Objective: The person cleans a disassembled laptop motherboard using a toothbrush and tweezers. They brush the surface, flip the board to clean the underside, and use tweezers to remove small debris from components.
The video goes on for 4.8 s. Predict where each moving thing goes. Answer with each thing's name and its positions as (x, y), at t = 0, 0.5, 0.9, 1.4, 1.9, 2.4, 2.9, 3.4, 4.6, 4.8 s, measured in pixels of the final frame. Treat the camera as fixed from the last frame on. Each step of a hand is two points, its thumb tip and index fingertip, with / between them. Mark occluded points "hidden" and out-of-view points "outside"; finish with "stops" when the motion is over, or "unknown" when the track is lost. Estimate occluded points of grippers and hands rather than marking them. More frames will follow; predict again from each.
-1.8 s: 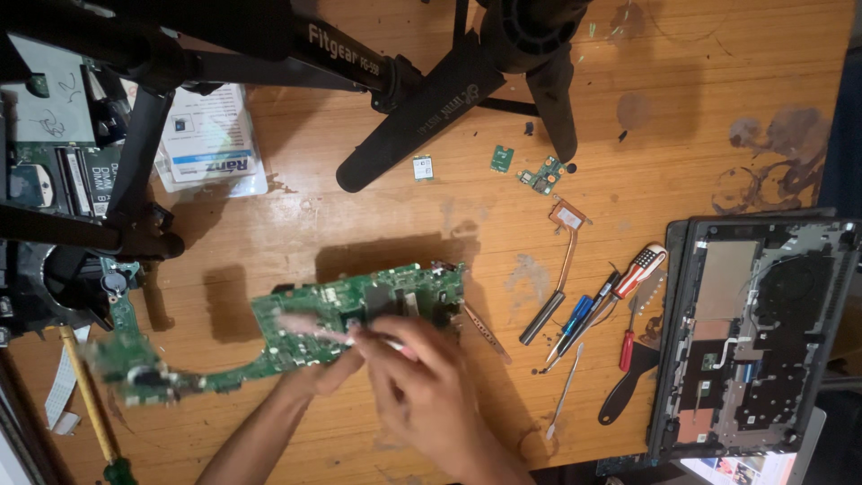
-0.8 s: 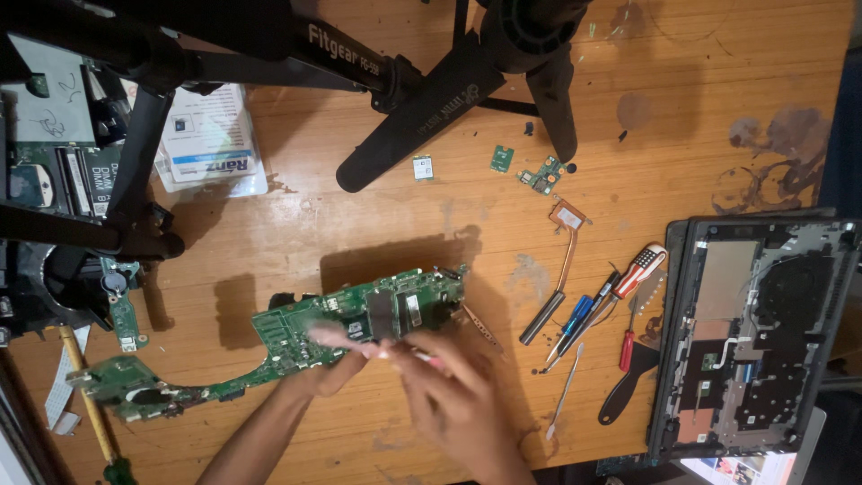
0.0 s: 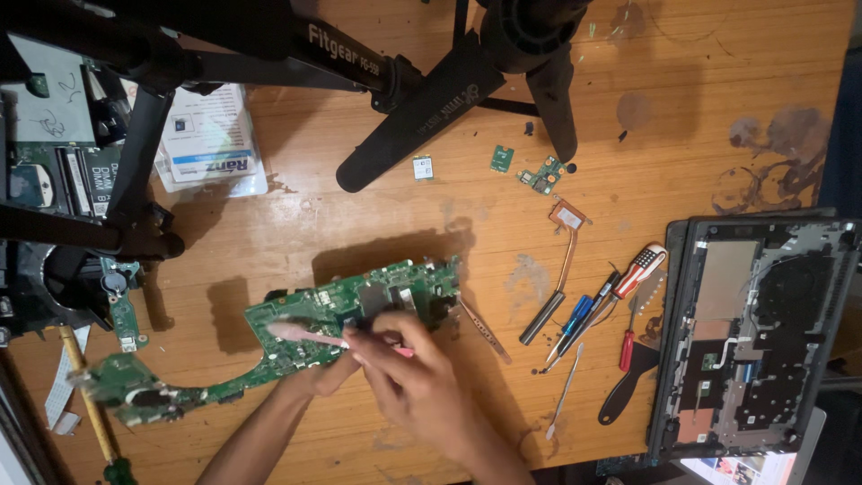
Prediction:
pink and white toothbrush: (339, 342) (339, 334) (342, 344) (342, 340) (338, 353) (358, 335) (348, 340) (367, 326) (439, 342) (591, 373)
left hand: (364, 349)/(371, 325) (368, 348)/(374, 335) (369, 339)/(368, 328) (356, 338)/(355, 313) (363, 342)/(364, 336) (365, 344)/(376, 324) (363, 342)/(365, 324) (363, 341)/(371, 324) (356, 338)/(360, 305) (359, 333)/(356, 293)
right hand: (370, 353)/(356, 328) (362, 357)/(346, 331) (365, 352)/(357, 333) (360, 372)/(348, 348) (368, 367)/(358, 341) (367, 366)/(355, 345) (365, 354)/(352, 329) (381, 353)/(370, 327) (452, 369)/(453, 346) (579, 378)/(595, 359)

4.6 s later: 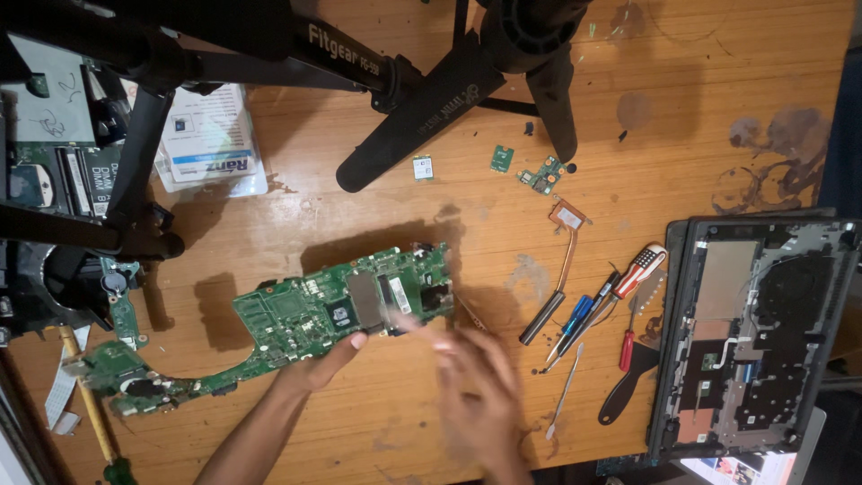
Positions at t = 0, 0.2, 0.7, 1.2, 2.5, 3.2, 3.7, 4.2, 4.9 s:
green laptop motherboard: (296, 323) (293, 324) (288, 328) (290, 322) (344, 361) (349, 345) stops
pink and white toothbrush: (438, 342) (589, 374) (621, 366) stops
silver tweezers: (474, 317) (474, 317) (484, 321) (532, 308) stops
black and copper heat pipe heatsink: (563, 275) (563, 275) (563, 275) (563, 275) (563, 275) (563, 275) (566, 276) (582, 391) hidden
left hand: (355, 339)/(358, 306) (357, 334)/(355, 294) (353, 338)/(350, 299) (351, 339)/(348, 299) (386, 396)/(405, 370) (387, 418)/(367, 374) (357, 404)/(335, 361) (311, 414)/(286, 402) (355, 475)/(360, 464)
right hand: (450, 370)/(451, 346) (577, 378)/(594, 359) (491, 343)/(500, 324) (476, 367)/(482, 359) (467, 373)/(480, 330) (529, 350)/(555, 327) (513, 345)/(568, 291) (568, 431)/(588, 359) outside/(340, 482)

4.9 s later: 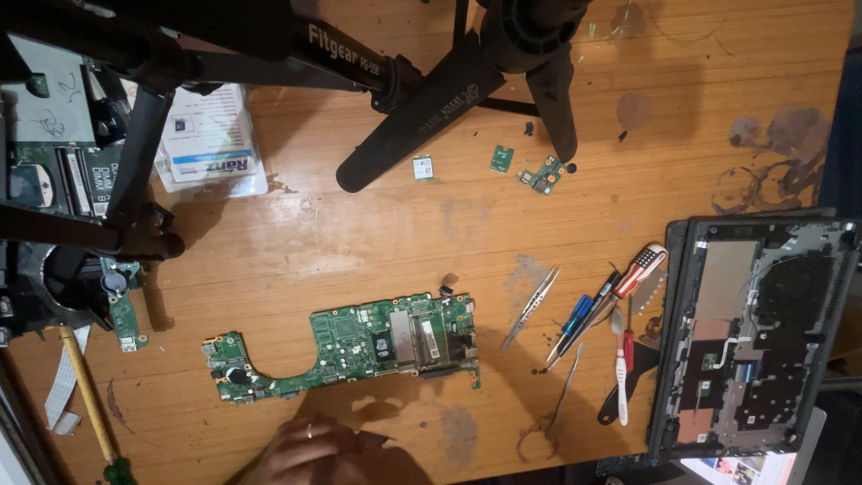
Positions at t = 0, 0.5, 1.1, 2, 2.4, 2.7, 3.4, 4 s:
black and copper heat pipe heatsink: hidden hidden (285, 392) (304, 355) (304, 356) (307, 360) (318, 328) (318, 324)
left hand: (354, 476)/(359, 465) (312, 452)/(314, 445) (289, 401)/(287, 392) (302, 365)/(301, 357) (308, 374)/(311, 359) (336, 397)/(333, 382) (310, 362)/(309, 338) (288, 350)/(301, 324)
right hand: outside/(340, 483) (288, 441)/(310, 427) (360, 422)/(357, 396) (378, 381)/(376, 351) (375, 382)/(381, 357) (379, 385)/(387, 359) (383, 375)/(387, 342) (379, 373)/(383, 338)

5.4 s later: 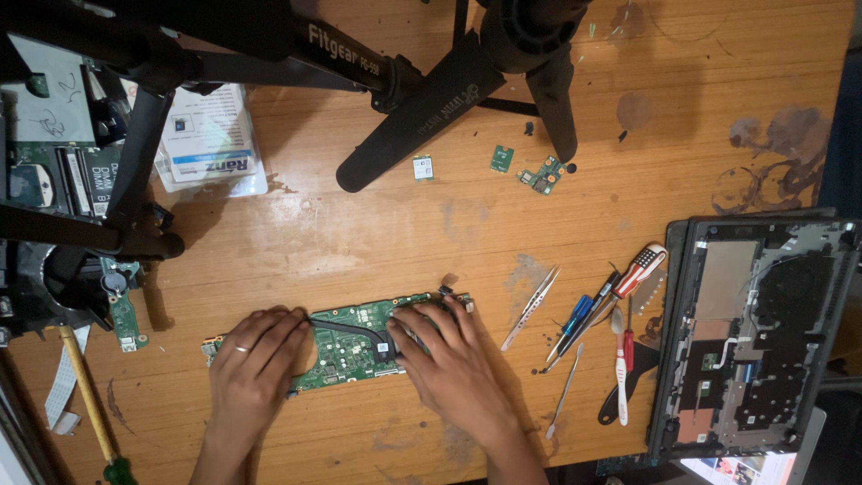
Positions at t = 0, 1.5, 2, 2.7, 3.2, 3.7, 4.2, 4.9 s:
American flag pattern screwdriver: (614, 298) (614, 298) (614, 298) (613, 297) (624, 304) (666, 340) (737, 401) (726, 442)
left hand: (292, 341)/(302, 320) (293, 336)/(301, 317) (294, 341)/(290, 328) (311, 367)/(305, 362) (360, 405)/(357, 393) (586, 443)/(592, 429) (581, 446)/(591, 441) (583, 443)/(588, 439)
right hand: (397, 365)/(392, 329) (395, 366)/(391, 328) (611, 389)/(616, 387) (587, 325)/(597, 325) (605, 339)/(606, 335) (654, 386)/(632, 376) (682, 426)/(667, 410) (664, 453)/(657, 432)

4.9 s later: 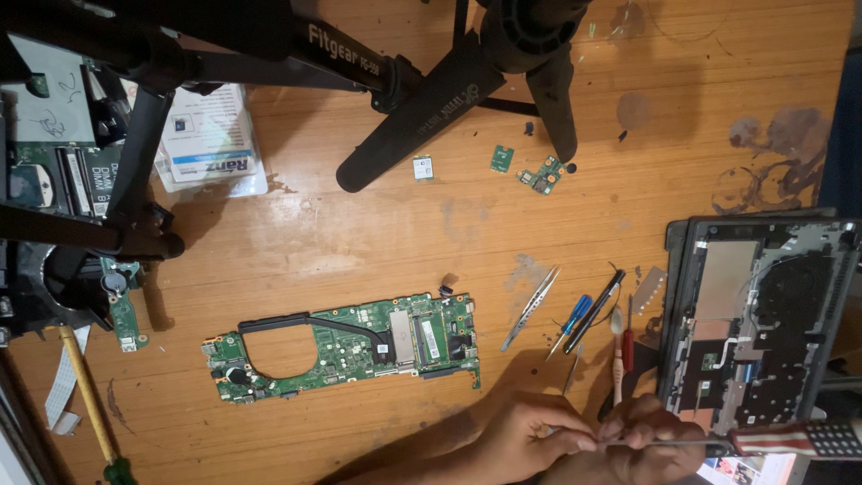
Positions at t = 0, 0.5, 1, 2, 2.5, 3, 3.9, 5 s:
American flag pattern screwdriver: (727, 443) (733, 446) (733, 450) (736, 457) (729, 467) (641, 457) (462, 437) (460, 432)
left hand: (584, 445)/(589, 440) (565, 442)/(585, 437) (569, 446)/(583, 435) (569, 456)/(575, 444) (512, 432)/(510, 423) (414, 475)/(419, 476) (415, 416)/(417, 410) (377, 347)/(371, 332)
right hand: (665, 454)/(658, 434) (668, 456)/(667, 433) (666, 456)/(666, 434) (667, 470)/(666, 439) (666, 468)/(661, 451) outside (511, 472)/(510, 464) (427, 410)/(421, 384)

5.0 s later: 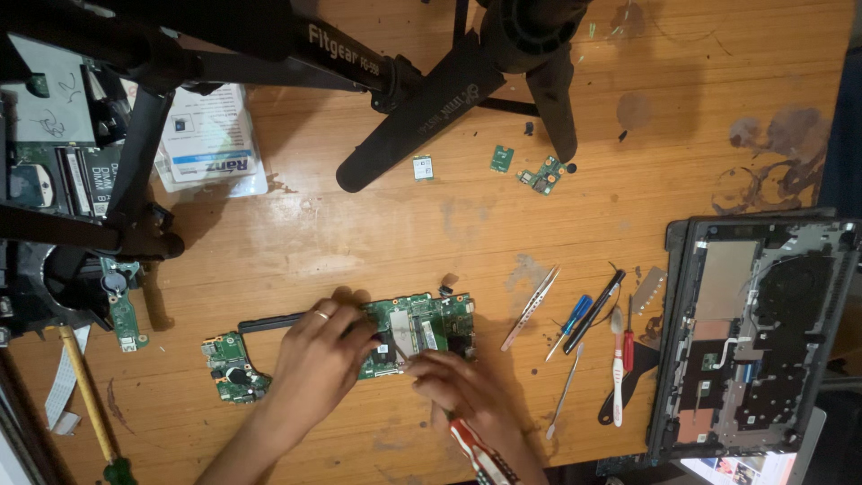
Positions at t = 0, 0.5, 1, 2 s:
American flag pattern screwdriver: (459, 431) (446, 418) (391, 404) (400, 407)
left hand: (376, 347)/(370, 332) (374, 345)/(370, 330) (385, 353)/(381, 338) (402, 365)/(396, 343)
right hand: (427, 409)/(421, 384) (414, 386)/(410, 368) (394, 374)/(389, 354) (379, 372)/(401, 365)

